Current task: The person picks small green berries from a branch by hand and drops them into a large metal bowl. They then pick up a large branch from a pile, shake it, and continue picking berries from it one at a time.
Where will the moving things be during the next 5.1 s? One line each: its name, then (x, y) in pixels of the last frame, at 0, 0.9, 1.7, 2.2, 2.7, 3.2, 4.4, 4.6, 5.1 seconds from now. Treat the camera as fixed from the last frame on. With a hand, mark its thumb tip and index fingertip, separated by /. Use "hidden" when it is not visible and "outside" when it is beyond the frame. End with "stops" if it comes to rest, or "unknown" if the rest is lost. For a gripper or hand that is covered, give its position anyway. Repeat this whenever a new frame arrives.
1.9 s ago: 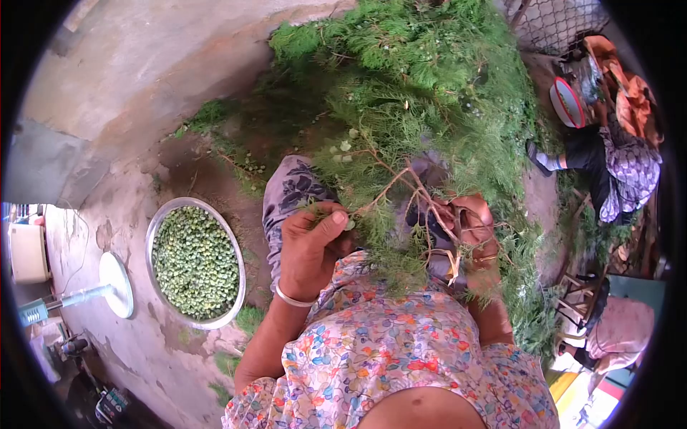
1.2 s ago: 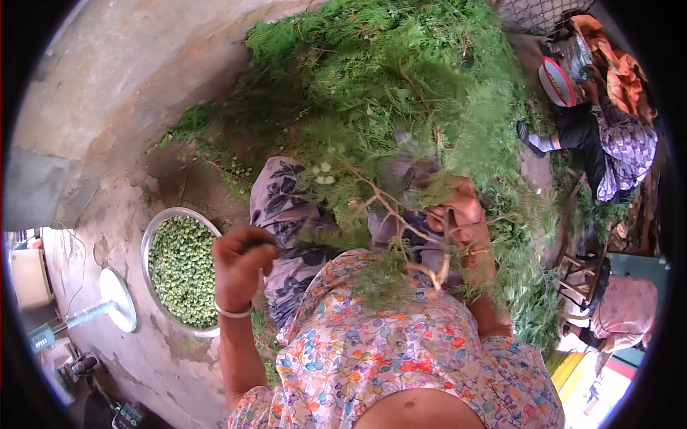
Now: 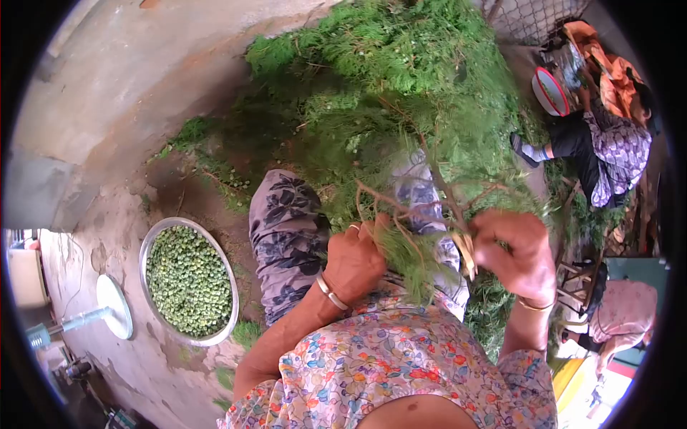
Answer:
green cypress branch: (408, 177) (366, 176) (364, 169) (371, 171) (367, 172) (370, 174) (367, 169) stops
handful of green berries: hidden hidden hidden hidden hidden (307, 222) (322, 219) (324, 218) (250, 246)
left hand: (384, 244)/(383, 217) (397, 262)/(395, 246) (339, 237)/(333, 207) (330, 226)/(319, 204) (350, 214)/(344, 210) (297, 210)/(312, 215) (312, 217)/(311, 214) (339, 216)/(326, 207) (337, 229)/(334, 219)
right hand: (471, 253)/(479, 250) (353, 222)/(363, 236) (354, 235)/(340, 200) (360, 222)/(355, 217) (361, 227)/(359, 223) (365, 222)/(361, 217) (371, 215)/(371, 211) (368, 217)/(369, 211) (366, 219)/(367, 216)

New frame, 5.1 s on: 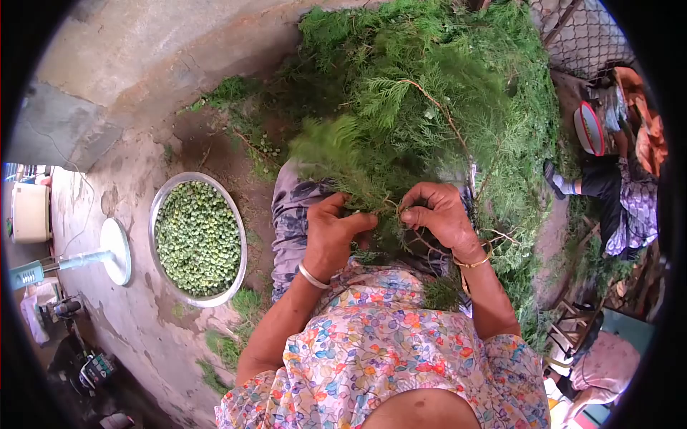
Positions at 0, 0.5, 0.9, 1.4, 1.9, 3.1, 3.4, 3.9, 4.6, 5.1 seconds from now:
green cypress branch: (413, 163) (423, 161) (407, 163) (409, 169) (412, 170) (416, 169) (418, 170) (425, 167) (410, 159) (409, 178)
handful of green berries: (276, 217) (211, 228) hidden hidden hidden hidden hidden hidden hidden hidden
left hand: (372, 217)/(371, 206) (207, 226)/(207, 215) (233, 215)/(211, 197) (393, 208)/(384, 202) (397, 212)/(385, 207) (358, 176)/(360, 178) (382, 168)/(382, 164) (418, 152)/(414, 152) (414, 179)/(413, 181) (332, 152)/(337, 149)
right hand: (404, 213)/(405, 210) (434, 197)/(428, 185) (404, 227)/(402, 221) (396, 244)/(400, 239) (413, 206)/(402, 194) (463, 189)/(458, 199) (440, 215)/(440, 217) (427, 255)/(420, 223) (437, 179)/(442, 169) (446, 196)/(444, 185)

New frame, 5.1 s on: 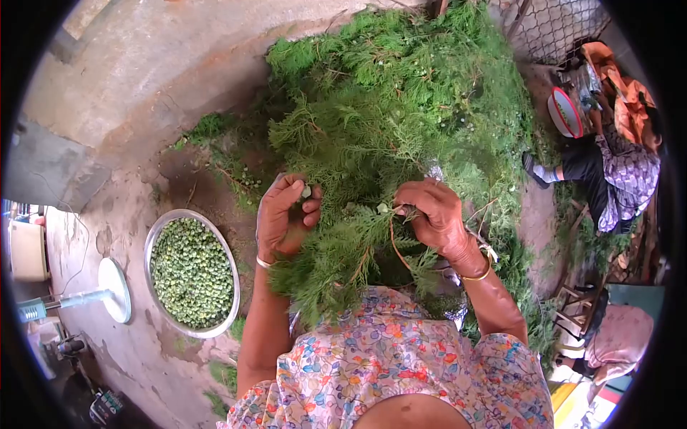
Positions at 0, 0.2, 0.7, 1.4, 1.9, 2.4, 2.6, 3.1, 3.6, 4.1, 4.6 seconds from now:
green cypress branch: (370, 195) (368, 195) (376, 181) (378, 194) (374, 196) (370, 200) (370, 200) (370, 197) (362, 202) (359, 199) (367, 190)
handful of green berries: (306, 193) (323, 192) hidden hidden hidden (325, 232) (326, 233) (329, 235) (332, 237) (223, 258) hidden
left hand: (297, 181)/(302, 178) (313, 180)/(321, 179) (385, 204)/(386, 206) (386, 222)/(386, 231) (394, 240)/(390, 238) (327, 206)/(331, 213) (347, 210)/(348, 218) (362, 204)/(364, 214) (342, 213)/(335, 222) (216, 257)/(220, 243) (357, 213)/(339, 173)
right hand: (409, 207)/(404, 197) (400, 212)/(397, 204) (393, 210)/(393, 194) (397, 213)/(403, 205) (401, 214)/(406, 206) (409, 220)/(411, 211) (407, 218)/(410, 213) (404, 220)/(406, 213) (401, 213)/(405, 208) (397, 209)/(401, 203) (398, 218)/(400, 211)

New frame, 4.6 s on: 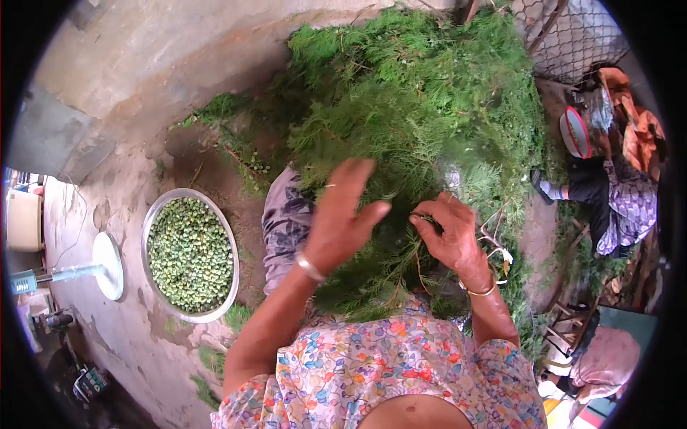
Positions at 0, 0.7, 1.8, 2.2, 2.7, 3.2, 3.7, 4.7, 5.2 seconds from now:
green cypress branch: (392, 188) (376, 180) (378, 193) (383, 195) (387, 193) (379, 194) (379, 195) (376, 195) (372, 196)
handful of green berries: hidden hidden hidden hidden hidden (316, 199) hidden hidden (306, 209)
left hand: (381, 209)/(366, 167) (460, 263)/(468, 244) (348, 214)/(346, 204) (369, 200)/(357, 185) (367, 189)/(359, 182) (303, 187)/(317, 178) (362, 203)/(348, 203) (357, 209)/(349, 206) (301, 189)/(309, 190)
right hand: (419, 219)/(423, 212) (437, 213)/(420, 188) (418, 217)/(419, 214) (415, 229)/(417, 227) (417, 225)/(419, 223) (417, 224)/(417, 222) (415, 225)/(416, 222) (416, 222)/(418, 218) (426, 220)/(426, 218)

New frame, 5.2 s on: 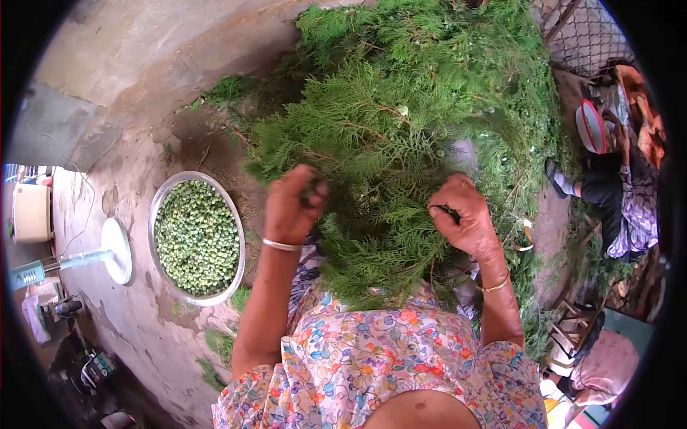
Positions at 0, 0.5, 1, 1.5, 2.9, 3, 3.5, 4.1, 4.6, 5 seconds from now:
green cypress branch: (381, 180) (380, 180) (380, 185) (386, 181) (416, 163) (407, 158) (385, 165) (398, 176) (389, 178) (381, 175)
handful of green berries: (311, 193) hidden hidden hidden hidden (428, 188) (421, 189) (381, 125) (337, 123) hidden
left hand: (307, 172)/(315, 173) (374, 233)/(377, 218) (336, 241)/(337, 231) (338, 190)/(338, 187) (435, 173)/(432, 176) (430, 189)/(428, 184) (428, 194)/(426, 184) (392, 124)/(383, 115) (350, 98)/(349, 100) (381, 118)/(374, 112)
right hand: (438, 208)/(438, 207) (436, 205)/(449, 210) (433, 215)/(441, 216) (430, 214)/(439, 214) (431, 202)/(445, 158) (429, 204)/(437, 170) (428, 209)/(432, 196) (424, 203)/(433, 199) (423, 206)/(432, 203) (418, 204)/(425, 200)

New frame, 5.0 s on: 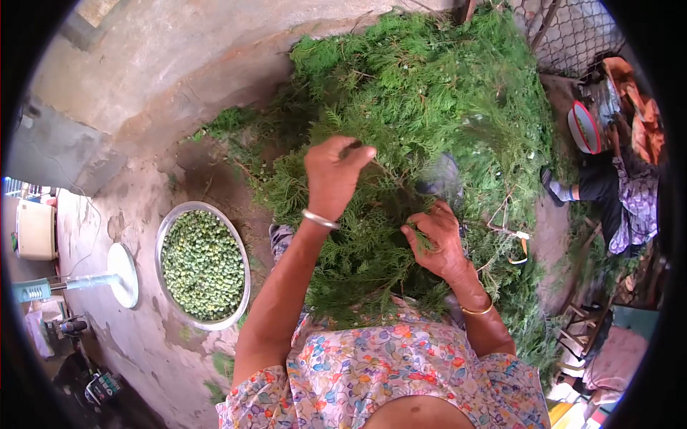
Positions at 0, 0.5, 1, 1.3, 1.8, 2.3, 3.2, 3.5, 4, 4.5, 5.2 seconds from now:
green cypress branch: (370, 204) (375, 205) (366, 207) (360, 203) (357, 209) (366, 208) (364, 211) (369, 210) (369, 211) stops
left hand: (367, 151)/(361, 146) (374, 159)/(364, 150) (262, 137)/(261, 136) (171, 227)/(175, 231) (184, 262)/(172, 270) (357, 203)/(348, 186) (351, 213)/(348, 197) (352, 199)/(344, 187) (351, 202)/(345, 189) (355, 202)/(343, 195) (351, 202)/(350, 199)
right hand: (407, 229)/(413, 224) (406, 228)/(412, 224) (409, 230)/(416, 229) (410, 228)/(416, 228) (408, 228)/(413, 226) (406, 229)/(411, 229) (414, 239)/(398, 222) (416, 244)/(399, 221) stops

